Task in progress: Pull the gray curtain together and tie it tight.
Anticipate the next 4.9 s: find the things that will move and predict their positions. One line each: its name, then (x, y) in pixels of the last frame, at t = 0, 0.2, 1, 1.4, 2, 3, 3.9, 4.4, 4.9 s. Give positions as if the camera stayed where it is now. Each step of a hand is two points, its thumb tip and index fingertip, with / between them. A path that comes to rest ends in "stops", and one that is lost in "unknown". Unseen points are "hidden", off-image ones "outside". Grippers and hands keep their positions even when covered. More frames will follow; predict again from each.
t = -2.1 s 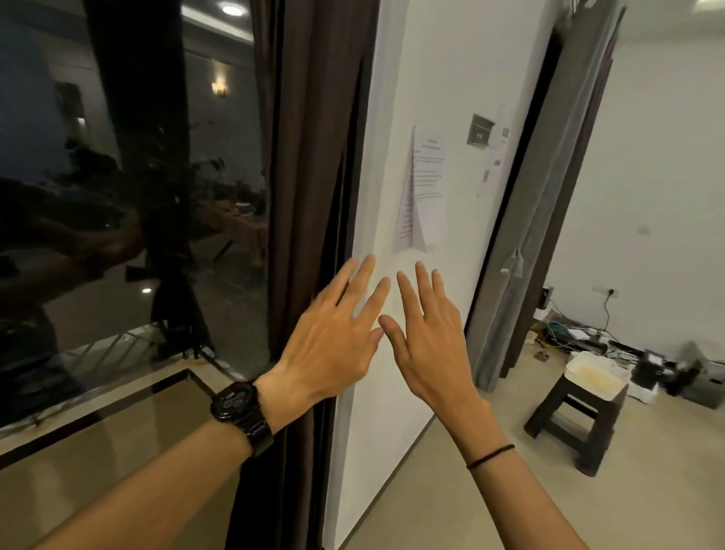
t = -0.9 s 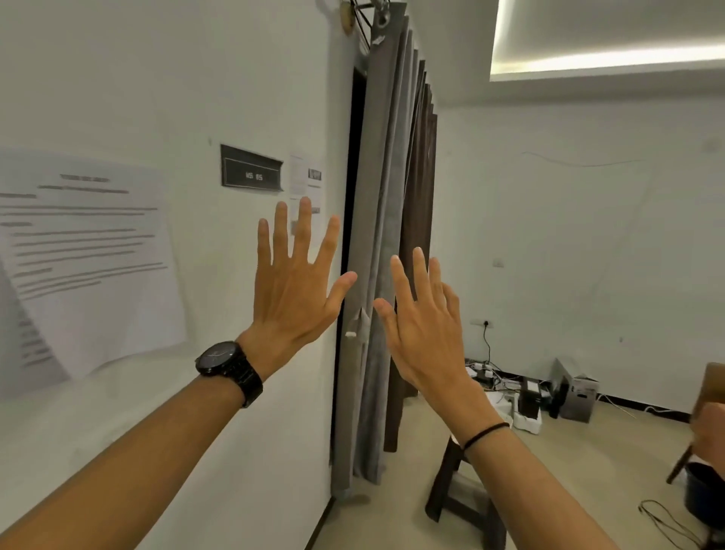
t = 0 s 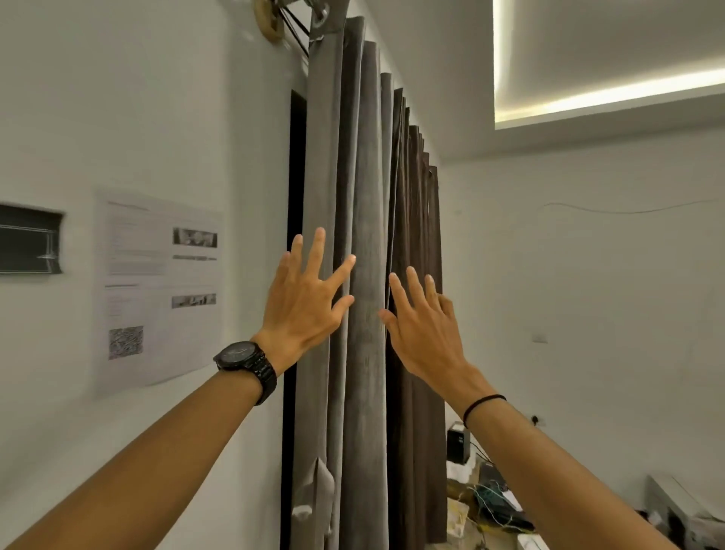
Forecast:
gray curtain: (349, 289) (349, 289) (345, 225) (348, 228) (347, 211) (349, 252) (348, 260) (344, 288) (328, 338)
left hand: (351, 298)/(349, 254) (363, 267)/(359, 235) (341, 207)/(335, 210) (333, 185)/(320, 190) (341, 177)/(329, 143) (335, 234)/(335, 186) (337, 273)/(352, 250) (352, 300)/(347, 266) (341, 352)/(336, 342)
right hand: (383, 309)/(396, 279) (389, 284)/(397, 258) (350, 230)/(347, 232) (334, 204)/(335, 215) (374, 195)/(376, 204) (374, 235)/(381, 221) (370, 277)/(370, 265) (354, 299)/(372, 279) (337, 365)/(341, 348)

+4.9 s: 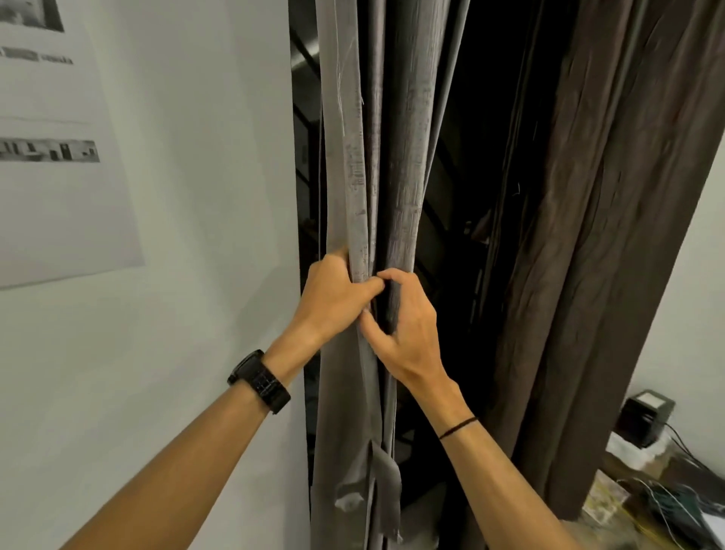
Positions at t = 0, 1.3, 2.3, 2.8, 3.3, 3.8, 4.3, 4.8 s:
gray curtain: (374, 249) (381, 304) (392, 289) (371, 301) (362, 305) (357, 305) (378, 309) (390, 311)
left hand: (377, 282)/(377, 259) (308, 419)/(325, 409) outside (371, 392)/(360, 379) (352, 378)/(342, 370) (344, 373)/(336, 361) (357, 379)/(349, 366) (372, 379)/(356, 372)
right hand: (361, 306)/(378, 276) (374, 466)/(378, 396) (368, 449)/(372, 432) (348, 437)/(349, 431) (393, 395)/(377, 393) (371, 371)/(359, 371) (396, 381)/(399, 388) (375, 385)/(381, 412)

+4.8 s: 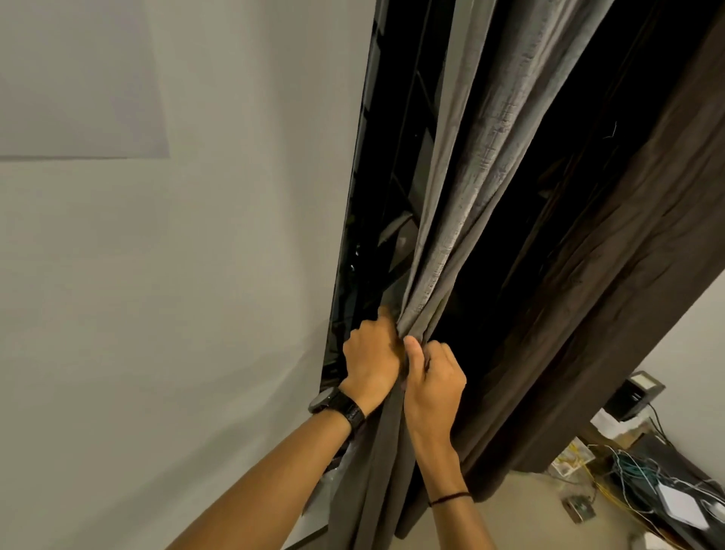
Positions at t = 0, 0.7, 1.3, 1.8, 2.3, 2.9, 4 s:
gray curtain: (439, 261) (415, 270) (413, 274) (423, 275) (401, 277) (408, 280) (426, 252)
left hand: (406, 330)/(387, 319) (407, 361)/(405, 372) (417, 360)/(410, 352) (411, 368)/(412, 355) (381, 370)/(390, 368) (377, 386)/(380, 380) (378, 376)/(390, 381)
right hand: (413, 339)/(417, 368) (409, 337)/(417, 360) (406, 379)/(403, 368) (416, 369)/(427, 357) (393, 376)/(387, 344) (380, 398)/(388, 374) (394, 396)/(386, 398)

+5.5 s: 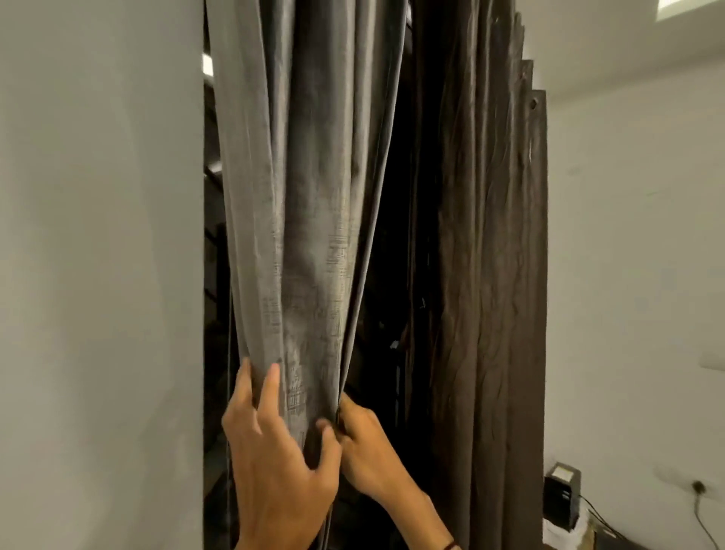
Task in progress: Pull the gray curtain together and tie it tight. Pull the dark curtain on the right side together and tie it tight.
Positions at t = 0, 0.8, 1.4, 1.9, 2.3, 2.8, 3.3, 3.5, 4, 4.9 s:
gray curtain: (300, 261) (315, 247) stops
dark brown curtain: (467, 278) (467, 278) (480, 190) (472, 181) (488, 199) (470, 251) (441, 261) (440, 235) (483, 160) (462, 234)
left hand: (331, 435)/(270, 363) (482, 253)/(475, 204) (479, 178)/(450, 137) (467, 151)/(440, 102) (457, 193)/(451, 130) (444, 246)/(439, 228) (386, 317)/(391, 295) (375, 311)/(389, 295) (468, 136)/(440, 105) (428, 262)/(413, 238)
right hand: (319, 416)/(310, 391) (491, 267)/(493, 243) (483, 221)/(486, 227) (496, 160)/(469, 178) (464, 202)/(457, 191) (431, 276)/(445, 235) (429, 318)/(432, 280) (425, 314)/(426, 288) (467, 148)/(456, 137) (426, 282)/(438, 248)

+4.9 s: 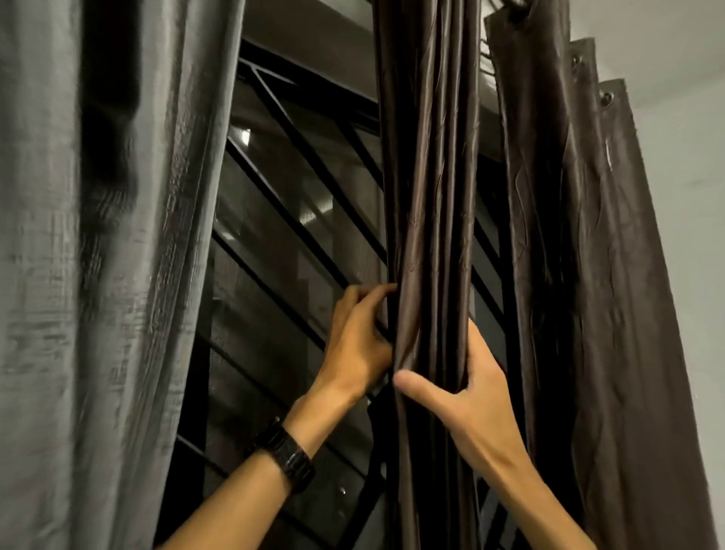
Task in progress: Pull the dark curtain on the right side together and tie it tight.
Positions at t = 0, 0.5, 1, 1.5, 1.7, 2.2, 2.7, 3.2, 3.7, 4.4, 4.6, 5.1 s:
dark brown curtain: (431, 278) (424, 312) (406, 317) (414, 312) (414, 321) (414, 322) (427, 315) (430, 307) (432, 288) (441, 301) (435, 302) (420, 304)
left hand: (419, 331)/(399, 290) (362, 405)/(368, 403) (439, 393)/(415, 382) (419, 389)/(393, 376) (419, 394)/(390, 373) (416, 386)/(389, 389) (411, 376)/(402, 363) (386, 426)/(419, 397) (430, 385)/(436, 388) (450, 429)/(434, 426) (441, 401)/(411, 400) (417, 373)/(428, 387)
right hand: (390, 380)/(426, 307) (424, 472)/(415, 454) (385, 476)/(365, 445) (435, 418)/(435, 434) (436, 427)/(445, 431) (440, 420)/(441, 422) (389, 396)/(405, 412) (447, 407)/(408, 366) (419, 375)/(405, 369) (452, 401)/(433, 394) (447, 394)/(433, 380) (433, 401)/(438, 396)

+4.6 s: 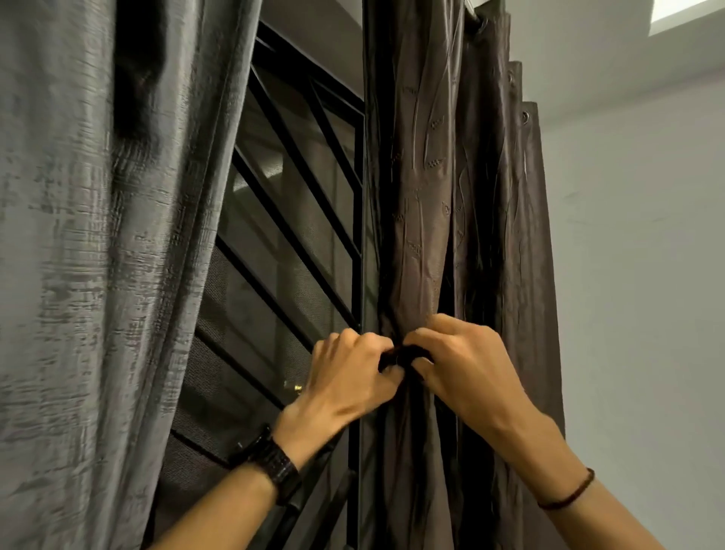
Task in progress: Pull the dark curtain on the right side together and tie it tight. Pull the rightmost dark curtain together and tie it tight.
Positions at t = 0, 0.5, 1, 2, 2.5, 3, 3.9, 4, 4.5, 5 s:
dark brown curtain: (413, 278) (404, 279) (381, 264) (477, 134) stops
dark brown curtain: (504, 284) (504, 284) (504, 284) (504, 284) (543, 248) (517, 222) (502, 217) (480, 215) (492, 269) (491, 324)
left hand: (408, 361)/(381, 362) (393, 338)/(400, 349) (337, 319)/(345, 321) (529, 252)/(523, 210) (487, 241)/(496, 190) (520, 192)/(504, 151) (505, 201)/(498, 153) (497, 197)/(493, 152) (496, 262)/(488, 227) (492, 317)/(492, 304)
right hand: (416, 355)/(405, 344) (409, 359)/(412, 356) (399, 396)/(393, 388) (523, 274)/(529, 250) (508, 252)/(515, 258) (486, 212)/(484, 225) (499, 206)/(499, 207) (489, 187)/(485, 189) (509, 282)/(498, 269) (497, 363)/(500, 319)

